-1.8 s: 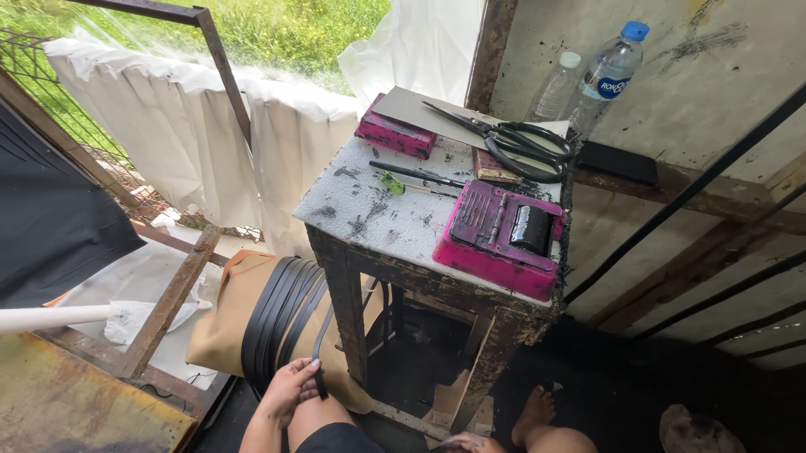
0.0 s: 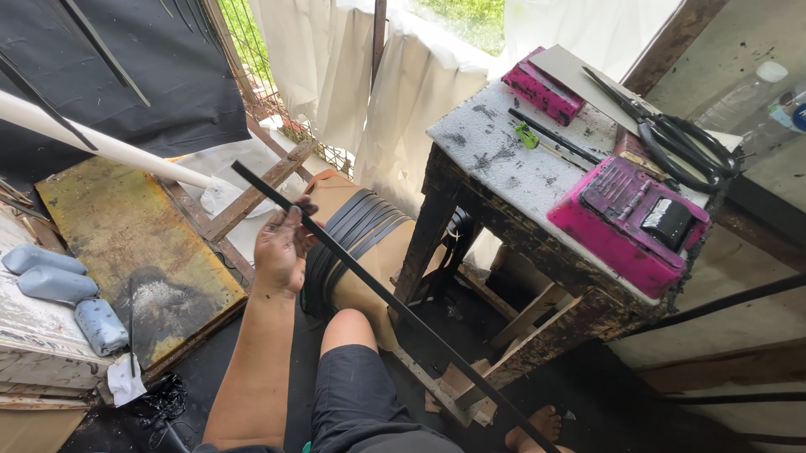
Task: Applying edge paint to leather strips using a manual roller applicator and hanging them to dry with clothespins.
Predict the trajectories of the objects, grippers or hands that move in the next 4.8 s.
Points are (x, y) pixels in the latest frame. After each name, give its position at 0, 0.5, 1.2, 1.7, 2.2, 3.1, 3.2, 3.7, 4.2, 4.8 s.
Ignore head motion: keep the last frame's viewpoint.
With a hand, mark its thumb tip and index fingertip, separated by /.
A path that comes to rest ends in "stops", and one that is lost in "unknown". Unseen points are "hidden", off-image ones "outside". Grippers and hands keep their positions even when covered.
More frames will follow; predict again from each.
black leather strip: (405, 312) (364, 332) (504, 422) (531, 331) (521, 292) (470, 102) (472, 91) (455, 77) (553, 148) (624, 192)
left hand: (295, 208)/(305, 199) (228, 219)/(229, 210) (502, 446)/(524, 410) (479, 320)/(492, 310) (450, 271)/(465, 259) (396, 78)/(403, 56) (400, 61)/(408, 47) (406, 57)/(412, 50) (528, 137)/(552, 107) (606, 179)/(612, 164)

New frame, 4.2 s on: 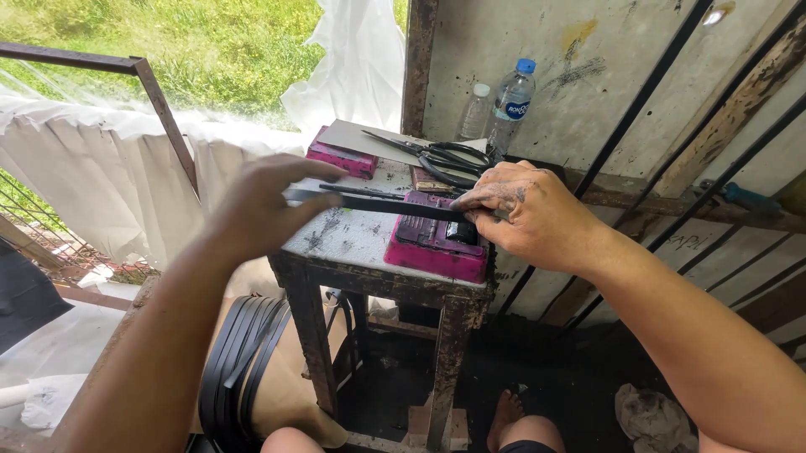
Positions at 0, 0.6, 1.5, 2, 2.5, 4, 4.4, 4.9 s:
black leather strip: (359, 203) (424, 212) (450, 220) (459, 222) (464, 223) (466, 220) (409, 213) (405, 210)
left hand: (337, 201)/(343, 172) (407, 208)/(407, 196) (429, 218)/(434, 210) (436, 220)/(438, 210) (441, 227)/(443, 212) (454, 223)/(455, 209) (381, 213)/(380, 194) (377, 204)/(372, 192)
right hand: (469, 213)/(457, 214) (465, 212)/(454, 211) (493, 222)/(483, 218) (525, 227)/(515, 226) (569, 236)/(555, 236) (493, 221)/(476, 223) (491, 222)/(480, 220) (486, 218)/(472, 222)

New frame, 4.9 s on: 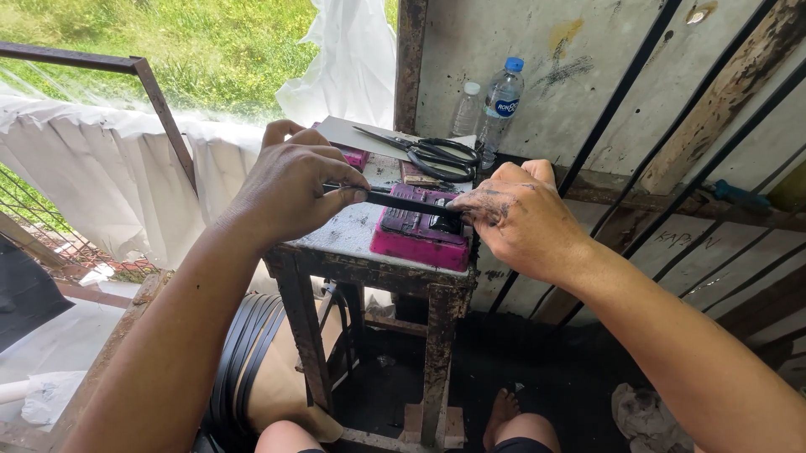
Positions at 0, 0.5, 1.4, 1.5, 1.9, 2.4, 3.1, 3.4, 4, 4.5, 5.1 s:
black leather strip: (393, 201) (435, 212) (493, 224) (495, 228) (452, 219) (387, 200) (428, 211) (464, 218) (501, 225) (503, 226) (422, 202)
left hand: (365, 195)/(361, 184) (409, 207)/(404, 199) (471, 216)/(467, 208) (479, 221)/(474, 212) (423, 217)/(420, 202) (349, 197)/(345, 184) (390, 206)/(384, 197) (425, 214)/(422, 205) (464, 215)/(460, 206) (487, 222)/(483, 210) (363, 202)/(363, 188)
right hand: (471, 210)/(458, 214) (515, 221)/(498, 222) (545, 220)/(534, 220) (526, 218)/(516, 223) (504, 216)/(493, 222) (473, 208)/(461, 211) (512, 215)/(496, 215) (553, 225)/(537, 222) (578, 236)/(561, 230) (532, 225)/(520, 230) (497, 211)/(489, 212)

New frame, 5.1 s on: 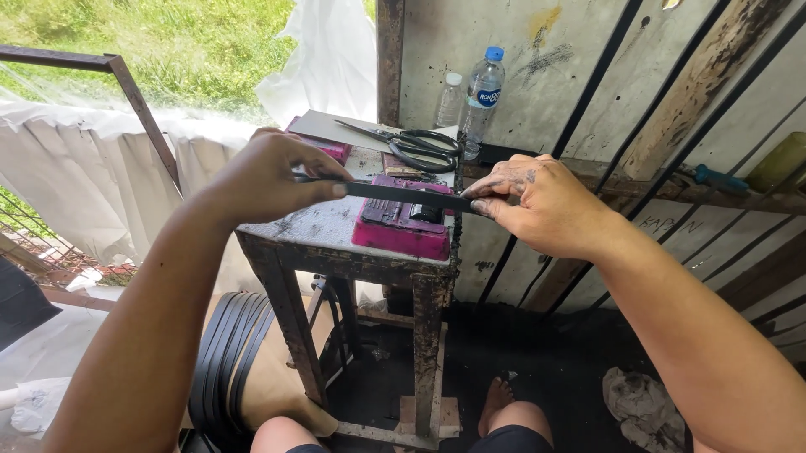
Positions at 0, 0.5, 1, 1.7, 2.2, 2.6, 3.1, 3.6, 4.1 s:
black leather strip: (401, 194) (383, 197) (429, 205) (469, 220) (429, 256) (431, 257) (435, 256) (435, 253) (438, 247)
left hand: (342, 195)/(342, 181) (331, 193)/(325, 180) (375, 197)/(370, 189) (414, 204)/(413, 198) (377, 245)/(379, 238) (383, 249)/(382, 242) (388, 245)/(387, 239) (387, 244)/(388, 238) (388, 238)/(393, 236)
right hand: (475, 200)/(467, 202) (459, 205)/(448, 201) (503, 209)/(493, 206) (547, 238)/(532, 228) (503, 273)/(489, 260) (505, 275)/(493, 261) (499, 267)/(494, 258) (497, 261)/(493, 255) (501, 256)/(499, 250)

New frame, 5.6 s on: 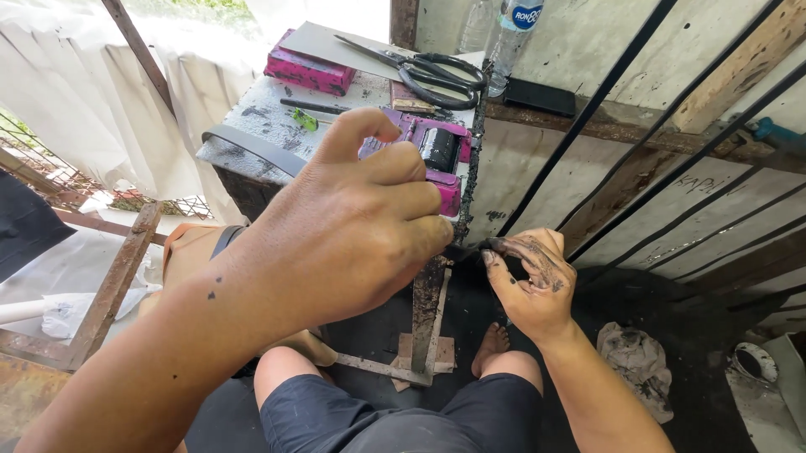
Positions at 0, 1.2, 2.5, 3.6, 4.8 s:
black leather strip: (461, 252) (467, 243) (465, 233) (465, 239) (394, 128)
left hand: (440, 212)/(404, 245) (442, 212)/(405, 255) (444, 201)/(399, 244) (448, 221)/(431, 225) (329, 117)/(332, 96)
right hand: (490, 250)/(495, 248) (490, 236)/(493, 240) (493, 232)/(495, 229) (514, 241)/(521, 235) (485, 154)/(469, 148)

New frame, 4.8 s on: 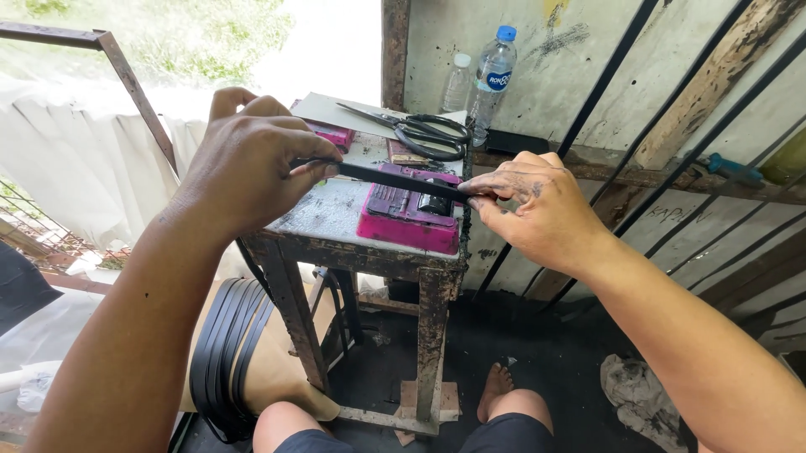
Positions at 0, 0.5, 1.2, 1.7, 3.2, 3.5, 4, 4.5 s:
black leather strip: (397, 181) (377, 182) (443, 197) (490, 206) (503, 214) (484, 206) (441, 205) (414, 206)
left hand: (339, 175)/(341, 157) (319, 176)/(319, 160) (385, 190)/(387, 184) (434, 197)/(432, 188) (475, 201)/(474, 195) (445, 184)/(442, 180) (399, 179)/(395, 172) (364, 183)/(367, 179)
right hand: (478, 199)/(463, 195) (453, 199)/(438, 192) (523, 207)/(510, 205) (564, 218)/(552, 212) (533, 208)/(513, 210) (541, 233)/(520, 222) (498, 230)/(485, 220) (474, 220)/(459, 211)

